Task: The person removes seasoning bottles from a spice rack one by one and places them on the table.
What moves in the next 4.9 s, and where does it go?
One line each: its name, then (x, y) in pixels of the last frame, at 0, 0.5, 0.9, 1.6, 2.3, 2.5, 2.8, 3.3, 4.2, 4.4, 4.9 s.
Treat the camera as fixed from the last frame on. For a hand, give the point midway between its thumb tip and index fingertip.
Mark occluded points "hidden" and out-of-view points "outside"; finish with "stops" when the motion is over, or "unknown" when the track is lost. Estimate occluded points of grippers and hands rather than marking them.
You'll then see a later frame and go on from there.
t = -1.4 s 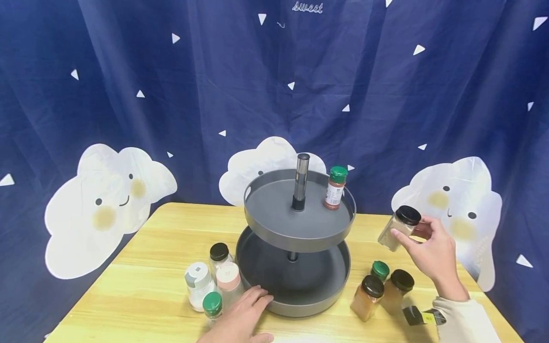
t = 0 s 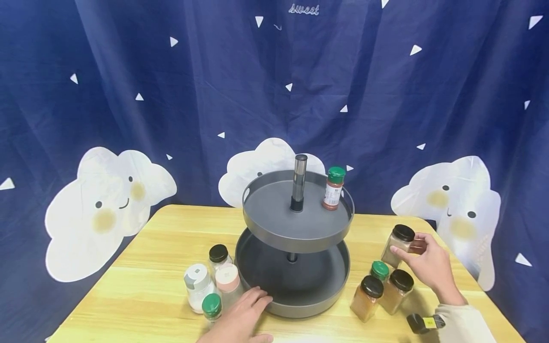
black-lidded glass jar of beige spice: (397, 246) (394, 250) (394, 252) (392, 255) (392, 259) stops
right hand: (403, 244) (400, 249) (400, 252) (395, 257) (396, 263) (396, 264) (397, 265) (397, 265) (409, 258) (413, 247) (398, 223)

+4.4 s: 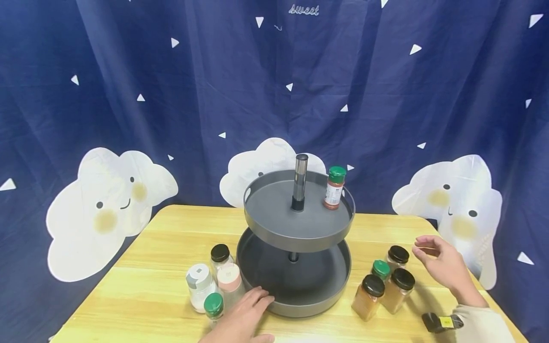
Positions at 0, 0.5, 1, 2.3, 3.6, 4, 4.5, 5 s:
green-capped red spice bottle with white label: (335, 188) (335, 188) (335, 188) (333, 189) (345, 188) (348, 185) (359, 181) (375, 184)
right hand: (414, 246) (398, 222) (373, 204) (336, 186) (346, 183) (350, 181) (362, 177) (377, 180)

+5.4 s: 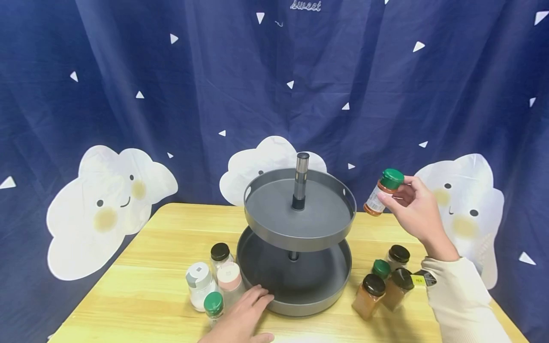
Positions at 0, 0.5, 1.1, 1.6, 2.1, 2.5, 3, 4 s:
green-capped red spice bottle with white label: (383, 192) (387, 205) (392, 223) (399, 240) (402, 258) (409, 266) (404, 285) (396, 304)
right hand: (385, 189) (391, 202) (395, 218) (402, 234) (405, 251) (410, 261) (401, 281) (394, 301)

